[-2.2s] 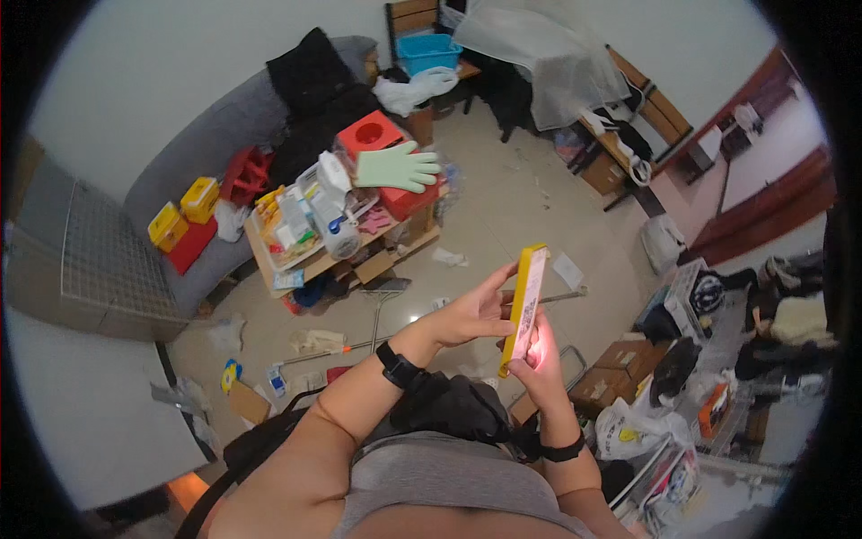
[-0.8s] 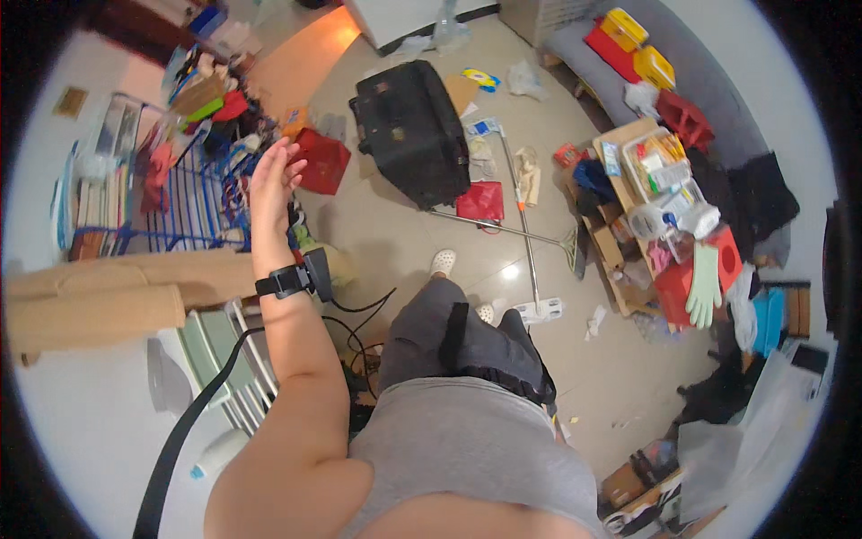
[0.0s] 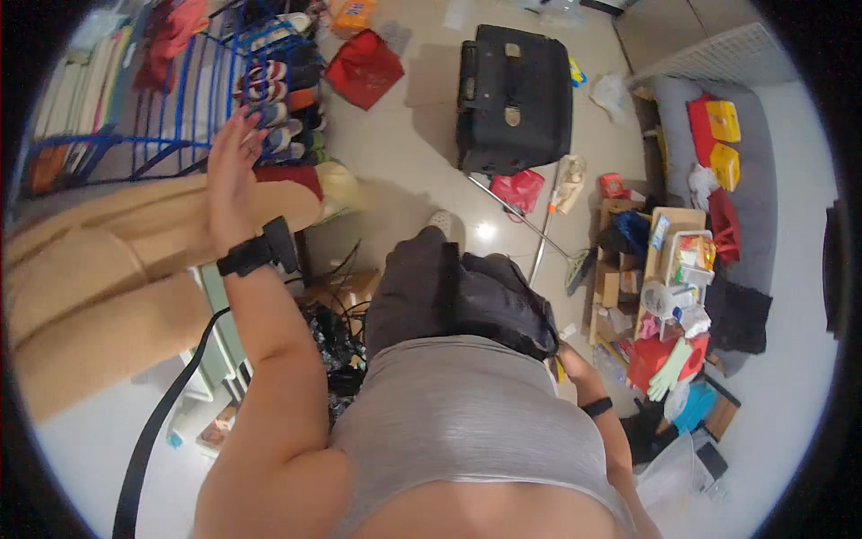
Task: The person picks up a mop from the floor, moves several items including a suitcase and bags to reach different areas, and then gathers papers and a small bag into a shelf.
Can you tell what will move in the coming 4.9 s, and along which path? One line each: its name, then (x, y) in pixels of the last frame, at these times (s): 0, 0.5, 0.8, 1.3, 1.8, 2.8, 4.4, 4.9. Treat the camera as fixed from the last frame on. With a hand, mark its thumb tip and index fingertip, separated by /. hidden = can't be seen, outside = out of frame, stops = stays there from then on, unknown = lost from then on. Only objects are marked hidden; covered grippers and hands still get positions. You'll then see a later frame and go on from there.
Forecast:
flat mop with metal handle and orange collar: (552, 209) (552, 209) (552, 209) (552, 209) (557, 207) (528, 249) (637, 345) (619, 356)
green broom with metal handle: (529, 225) (529, 225) (529, 225) (529, 225) (521, 236) (533, 197) (521, 197) (521, 197)
left hand: (236, 118)/(246, 111) (362, 82)/(369, 83) (516, 120)/(511, 132) (543, 215)/(537, 217) (518, 226)/(516, 222) (548, 201)/(553, 198) (528, 222)/(536, 212) (505, 253)/(513, 252)
right hand: (546, 349)/(538, 351) (562, 333)/(559, 336) (583, 330)/(579, 331) (547, 292)/(544, 292) (528, 259)/(535, 258) (499, 291)/(497, 297) (603, 394)/(606, 404) (589, 370)/(588, 370)

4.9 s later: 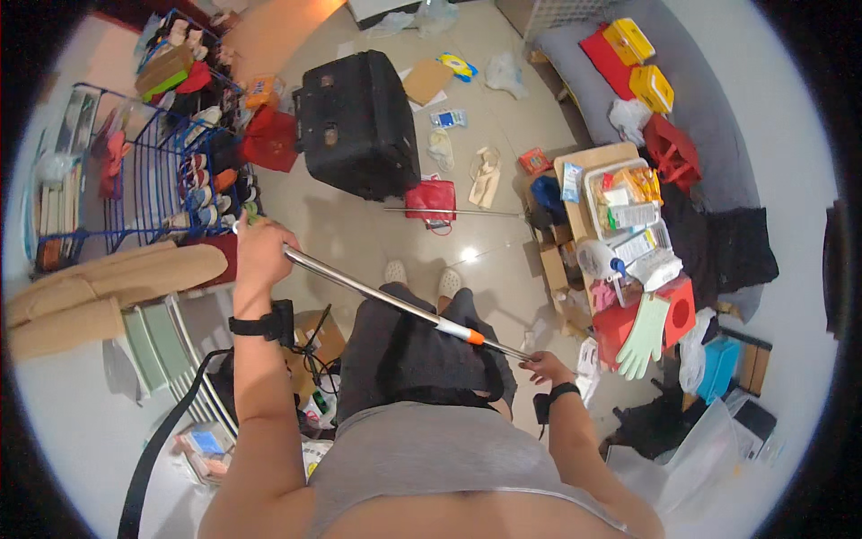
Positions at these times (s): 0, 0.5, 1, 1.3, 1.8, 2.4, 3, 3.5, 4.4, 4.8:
flat mop with metal handle and orange collar: (474, 337) (417, 307) (342, 299) (305, 310) (257, 340) (301, 327) (297, 304) (314, 279) (303, 280) (270, 287)
left hand: (287, 255)/(294, 253) (193, 329)/(198, 319) (203, 419)/(199, 412) (222, 458)/(217, 448) (294, 441)/(288, 434) (327, 363)/(320, 372) (314, 352)/(308, 353) (368, 410)/(367, 411) (351, 403)/(352, 407) (353, 399)/(356, 402)
right hand: (521, 366)/(528, 366) (469, 308)/(474, 302) (381, 281)/(375, 270) (332, 291)/(334, 280) (289, 354)/(319, 340) (324, 368)/(335, 357) (318, 303)/(319, 300) (340, 256)/(327, 259) (313, 246)/(308, 247) (276, 251)/(268, 255)

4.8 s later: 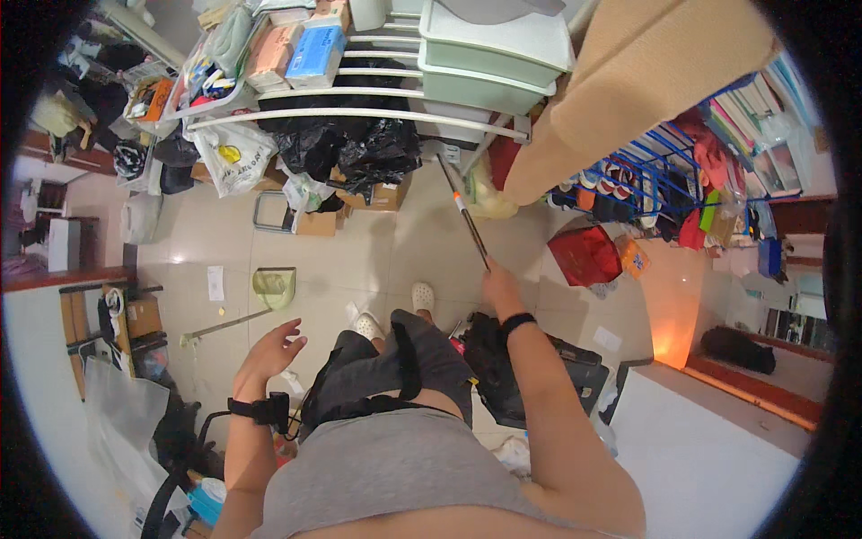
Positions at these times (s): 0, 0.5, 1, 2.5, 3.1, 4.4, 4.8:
flat mop with metal handle and orange collar: (457, 198) (448, 224) (456, 273) (437, 290) (432, 368) (411, 314) (384, 311)
left hand: (303, 341)/(296, 322) (299, 342)/(293, 324) (296, 345)/(290, 327) (234, 347)/(234, 329) (225, 318)/(230, 300) (193, 314)/(198, 300) (199, 321)/(204, 307)
right hand: (487, 274)/(489, 256) (481, 303)/(482, 287) (497, 359)/(502, 342) (446, 376)/(451, 380) (406, 442)/(412, 442) (399, 390)/(412, 377) (369, 405)/(386, 378)

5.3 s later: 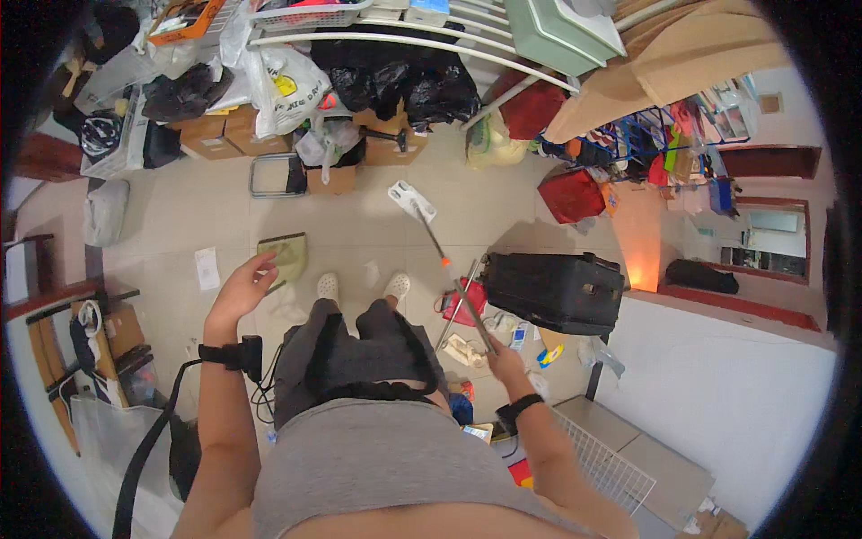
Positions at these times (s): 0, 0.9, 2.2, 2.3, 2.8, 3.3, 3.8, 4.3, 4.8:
flat mop with metal handle and orange collar: (446, 263) (439, 181) (449, 230) (460, 226) (508, 216) (525, 204) (518, 204) (499, 210) (483, 217)
black suitcase: (554, 292) (554, 292) (554, 292) (554, 292) (563, 296) (562, 294) (561, 288) (554, 254) (520, 203)
left hand: (276, 274)/(272, 256) (341, 244)/(338, 212) (385, 154)/(380, 174) (387, 152)/(380, 176) (460, 171)/(452, 191) (486, 160)/(481, 183) (474, 157)/(469, 181) (453, 189)/(446, 215) (443, 236)/(438, 264)
right hand: (487, 351)/(491, 334) (446, 182)/(454, 194) (549, 306)/(553, 294) (579, 312)/(586, 299) (590, 306)/(592, 295) (592, 302)/(590, 295) (586, 302)/(590, 293) (587, 255)/(589, 255) (543, 189)/(551, 200)

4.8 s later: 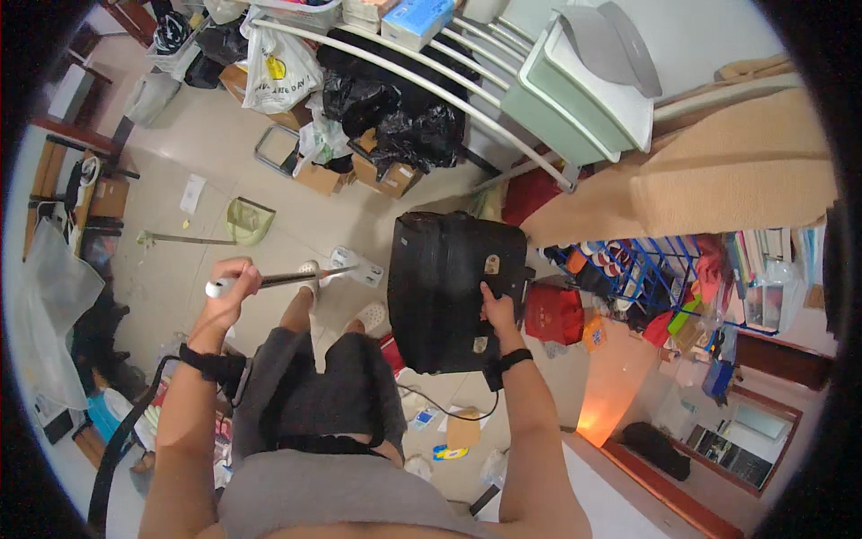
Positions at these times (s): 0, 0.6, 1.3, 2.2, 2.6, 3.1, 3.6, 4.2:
flat mop with metal handle and orange collar: (319, 274) (309, 265) (340, 242) (360, 241) (319, 236) (296, 201) (292, 211) (274, 206)
black suitcase: (455, 290) (448, 251) (453, 222) (467, 192) (453, 182) stops
black T-shaped tool: (366, 156) (366, 156) (366, 156) (366, 156) (366, 156) (366, 156) (360, 163) (311, 153)
left hand: (254, 267)/(240, 291) (228, 278)/(219, 303) (238, 255)/(228, 279) (251, 266)/(243, 288) (250, 254)/(245, 278) (225, 246)/(224, 260) (209, 244)/(207, 264) (234, 220)/(232, 239)
right hand: (480, 285)/(484, 303) (483, 231)/(482, 243) (485, 197)/(487, 208) (509, 150)/(508, 167) (476, 163)/(501, 164) (371, 160)/(378, 156) (354, 164)/(355, 159) (313, 157)/(297, 147)

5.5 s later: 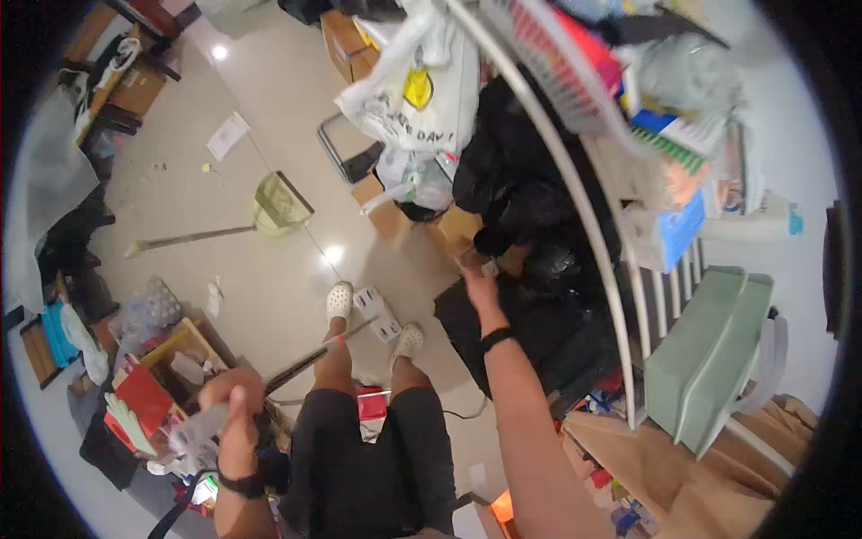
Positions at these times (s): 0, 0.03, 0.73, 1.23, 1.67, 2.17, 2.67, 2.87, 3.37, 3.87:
flat mop with metal handle and orange collar: (330, 346) (342, 338) (347, 320) (357, 300) (365, 294) (387, 318) (397, 339) (384, 341) (409, 347) (424, 356)
black suitcase: (532, 337) (532, 337) (532, 337) (532, 337) (532, 337) (532, 337) (532, 337) (532, 337) (532, 337) (530, 365)
black plastic bag: (545, 256) (545, 256) (545, 256) (551, 264) (553, 271) (509, 290) (529, 284) (516, 267) (502, 270) (490, 260)
black plastic bag: (496, 168) (496, 168) (485, 175) (481, 182) stops
left hand: (242, 382)/(251, 402) (241, 390)/(250, 409) (236, 427)/(239, 444) (235, 377)/(238, 402) (242, 370)/(241, 395) (251, 391)/(255, 406) (254, 390)/(250, 390) (222, 363)/(226, 379) (267, 370)/(266, 390) (295, 376)/(289, 395)
right hand: (465, 279)/(476, 271) (478, 275)/(489, 272) (441, 172)/(452, 162) (526, 253)/(530, 256) (530, 269)/(536, 271) (481, 310)/(491, 308) (556, 291)/(549, 278) (539, 265)/(550, 260) (501, 309)/(512, 299) (474, 414)/(504, 391)

